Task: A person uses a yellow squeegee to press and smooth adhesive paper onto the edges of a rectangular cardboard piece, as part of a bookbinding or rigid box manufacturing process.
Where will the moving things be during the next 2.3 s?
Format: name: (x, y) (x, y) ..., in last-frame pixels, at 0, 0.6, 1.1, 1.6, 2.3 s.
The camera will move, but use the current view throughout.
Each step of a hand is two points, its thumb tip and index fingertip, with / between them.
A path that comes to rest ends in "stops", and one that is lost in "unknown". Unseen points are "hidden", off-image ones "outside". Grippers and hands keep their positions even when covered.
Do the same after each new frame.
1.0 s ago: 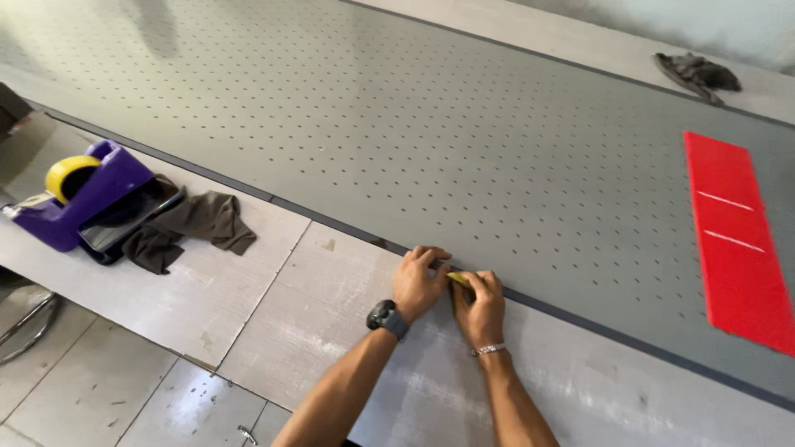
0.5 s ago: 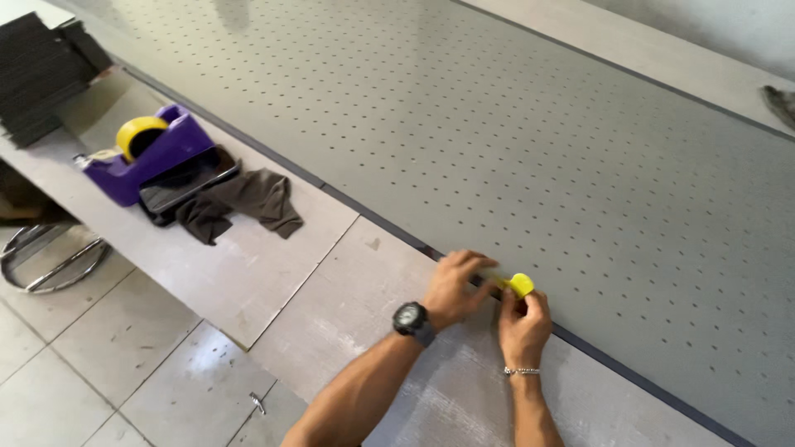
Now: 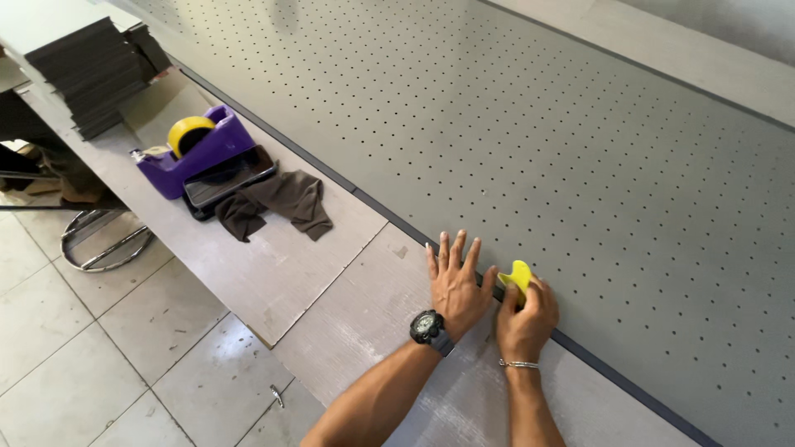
left hand: (496, 276)/(481, 249) (496, 293)/(487, 260) stops

